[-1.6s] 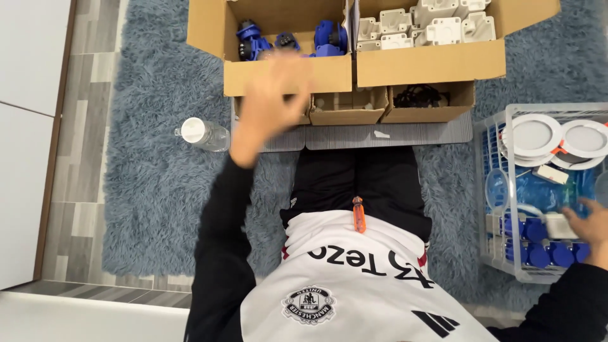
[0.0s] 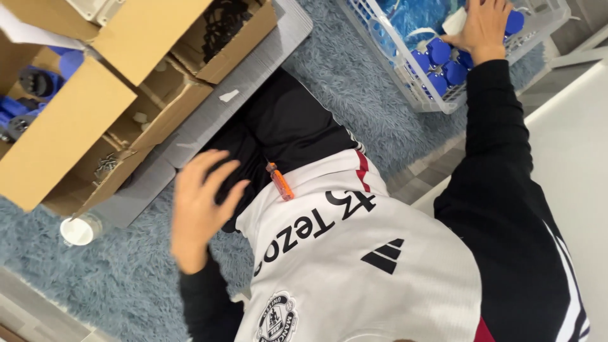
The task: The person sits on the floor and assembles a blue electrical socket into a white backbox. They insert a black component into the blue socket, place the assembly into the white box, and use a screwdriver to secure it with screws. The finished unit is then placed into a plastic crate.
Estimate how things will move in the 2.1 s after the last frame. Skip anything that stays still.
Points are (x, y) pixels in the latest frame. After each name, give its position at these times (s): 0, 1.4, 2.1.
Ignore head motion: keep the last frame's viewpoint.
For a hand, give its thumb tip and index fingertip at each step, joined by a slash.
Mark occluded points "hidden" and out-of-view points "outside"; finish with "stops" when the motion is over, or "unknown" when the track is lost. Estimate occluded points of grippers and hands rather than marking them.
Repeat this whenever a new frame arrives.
assembled blue socket in white backbox: (458, 21) (450, 35) (454, 40)
left hand: (242, 182)/(232, 162) (279, 183)/(276, 169) (281, 179)/(275, 162)
right hand: (444, 36)/outside (430, 42)/(426, 32) (438, 18)/(438, 16)

